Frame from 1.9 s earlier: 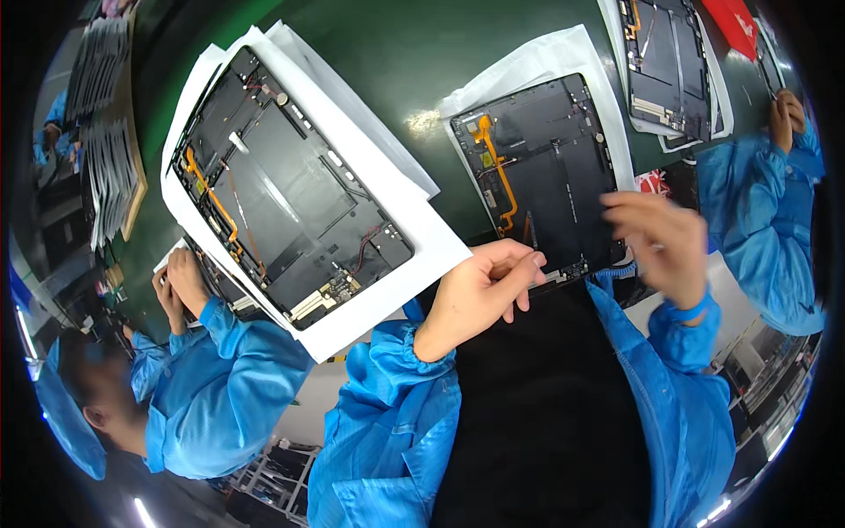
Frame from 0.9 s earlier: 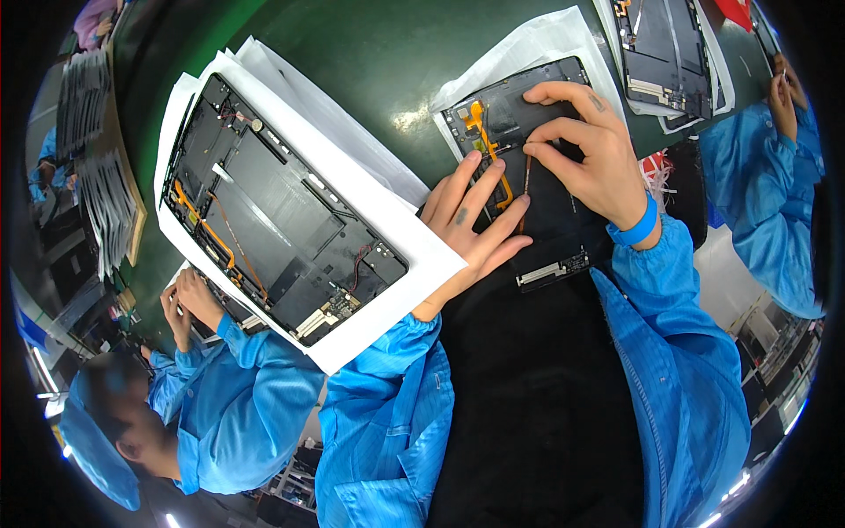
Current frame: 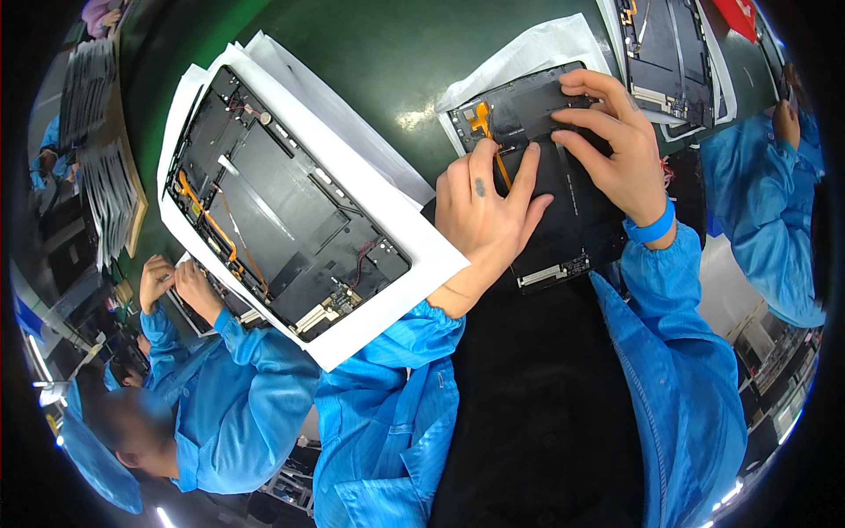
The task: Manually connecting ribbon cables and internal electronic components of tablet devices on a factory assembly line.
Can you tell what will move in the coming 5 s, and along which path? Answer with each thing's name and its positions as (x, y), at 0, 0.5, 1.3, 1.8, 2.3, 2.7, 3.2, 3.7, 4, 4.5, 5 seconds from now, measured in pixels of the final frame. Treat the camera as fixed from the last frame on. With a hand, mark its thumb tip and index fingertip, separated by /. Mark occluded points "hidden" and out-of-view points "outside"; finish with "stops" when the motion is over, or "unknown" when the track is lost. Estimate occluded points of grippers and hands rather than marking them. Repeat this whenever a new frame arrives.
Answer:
black tablet chassis with orange ribbon cable: (541, 174) (541, 174) (541, 174) (541, 174) (541, 174) (541, 174) (541, 174) (547, 158) stops
small white backing strip: hidden (573, 215) (572, 227) (571, 234) (614, 214) hidden hidden hidden hidden hidden hidden
left hand: (534, 199)/(532, 154) (567, 231)/(584, 219) (566, 265)/(578, 249) (561, 266)/(576, 252) (553, 293)/(581, 277) (542, 310)/(574, 296) (568, 253)/(567, 202) (546, 261)/(564, 219) (531, 246)/(577, 234) (533, 243)/(571, 227) (554, 222)/(569, 175)
right hand: (562, 134)/(560, 114) (585, 237)/(589, 228) (594, 248)/(593, 240) (594, 258)/(593, 247) (638, 190)/(642, 186) (710, 212)/(715, 199) (608, 220)/(605, 210) (561, 118)/(564, 109) stops

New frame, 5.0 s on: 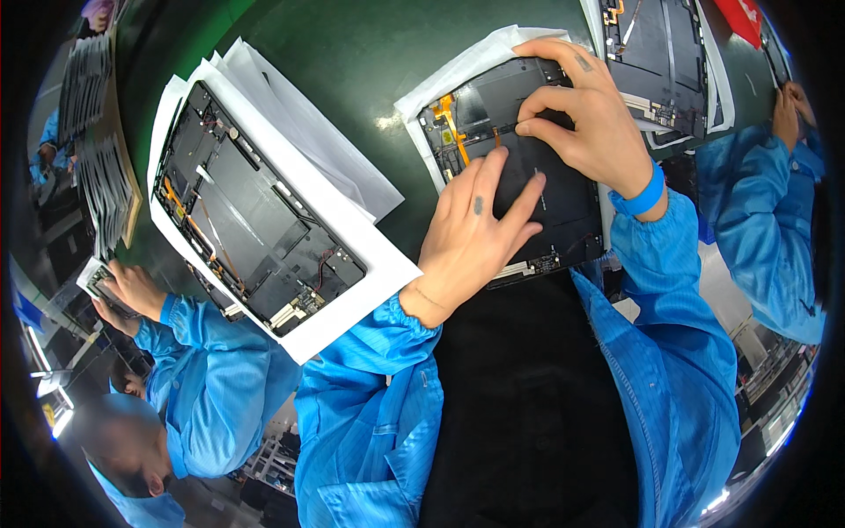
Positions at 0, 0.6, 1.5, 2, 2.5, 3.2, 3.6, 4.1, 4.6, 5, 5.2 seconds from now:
black tablet chassis with orange ribbon cable: (516, 164) (516, 173) (238, 221) (247, 220) (233, 228) stops
black tablet chassis with orange ribbon cable: (657, 62) (657, 62) (678, 32) (518, 106) (477, 142) stops
white foam sheet: (482, 55) (475, 57) (257, 112) (265, 148) (239, 171) stops
white foam sheet: (594, 29) (594, 29) (693, 1) (574, 22) (486, 10) stops
thin backing strip: hidden hidden hidden hidden hidden (488, 190) (490, 191) (487, 191) (558, 134) hidden hidden
left hand: (529, 229)/(544, 182) (472, 270)/(447, 223) (203, 291)/(206, 285) (226, 285)/(209, 277) (520, 287)/(522, 263) (500, 201)/(518, 201) (503, 226)/(518, 201) (497, 215)/(517, 204) (488, 229)/(506, 204) (499, 235)/(506, 233) (499, 230)/(491, 225)
right hand: (533, 123)/(534, 114) (525, 126)/(516, 85) (684, 109)/(691, 103) (553, 215)/(543, 215) (504, 151)/(515, 143) (510, 223)/(506, 211) (510, 217)/(504, 205) (506, 213)/(500, 201) (581, 148)/(578, 138) (541, 215)/(523, 194) (502, 209)/(490, 195)

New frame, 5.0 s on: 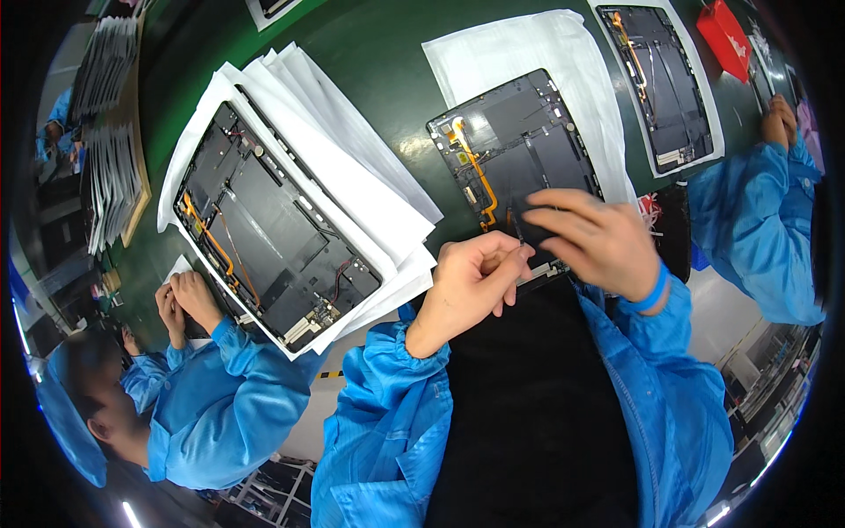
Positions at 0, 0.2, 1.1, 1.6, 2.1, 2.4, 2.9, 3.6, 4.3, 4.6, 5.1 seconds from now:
black tablet chassis with orange ribbon cable: (520, 166) (520, 166) (520, 166) (520, 166) (520, 166) (520, 166) (520, 166) (520, 166) (520, 166) (520, 166) (506, 189)
small white backing strip: hidden hidden hidden hidden hidden hidden hidden hidden (547, 232) (571, 235) hidden
left hand: (524, 253)/(528, 254) (525, 248)/(517, 244) (505, 251)/(510, 213) (512, 236)/(513, 190) (513, 220)/(485, 163) (509, 220)/(498, 169) (515, 215)/(513, 170) (526, 220)/(522, 186) (551, 259)/(561, 239) (556, 282)/(573, 262) (546, 324)/(572, 305)
right hand: (561, 235)/(548, 216) (528, 229)/(519, 216) (511, 157)/(517, 149) (513, 156)/(518, 149) (513, 153)/(518, 145) (512, 151)/(517, 144) (512, 146)/(516, 139) (549, 155)/(548, 144) (568, 245)/(569, 235) (585, 231)/(586, 223) (656, 250)/(663, 216)

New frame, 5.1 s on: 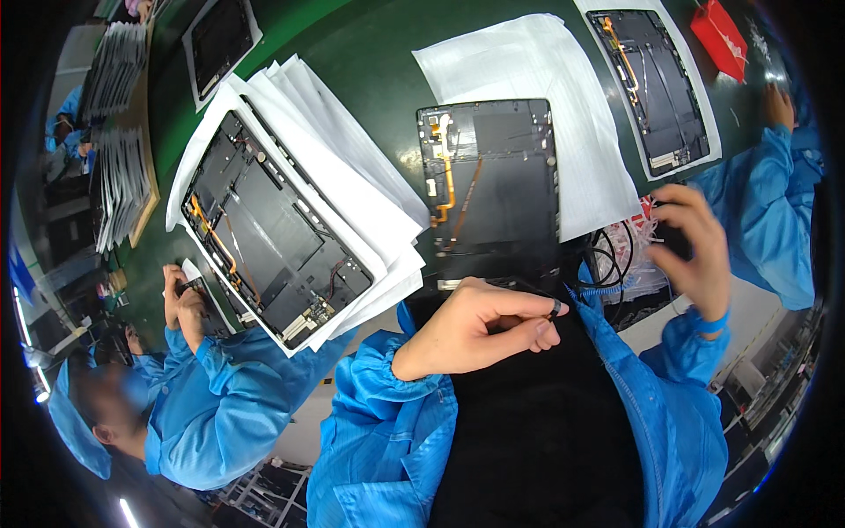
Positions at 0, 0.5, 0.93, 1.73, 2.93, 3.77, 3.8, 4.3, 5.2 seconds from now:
black tablet chassis with orange ribbon cable: (491, 193) (484, 193) (495, 183) (490, 179) (491, 181) (492, 188) (491, 183) (515, 211) (528, 168)
left hand: (536, 326)/(562, 307) (520, 296)/(516, 271) (505, 295)/(506, 271) (504, 294)/(525, 267) (506, 293)/(517, 225) (484, 262)/(480, 255) (475, 281)/(471, 286) (493, 294)/(498, 304) (503, 236)/(522, 229)
right hand: (651, 252)/(657, 217) (561, 257)/(555, 246) (524, 153)/(531, 147) (506, 143)/(513, 141) (506, 147)/(512, 143) (548, 131)/(540, 112) (549, 128)/(542, 108) (528, 109)/(524, 93) (589, 161)/(593, 126)

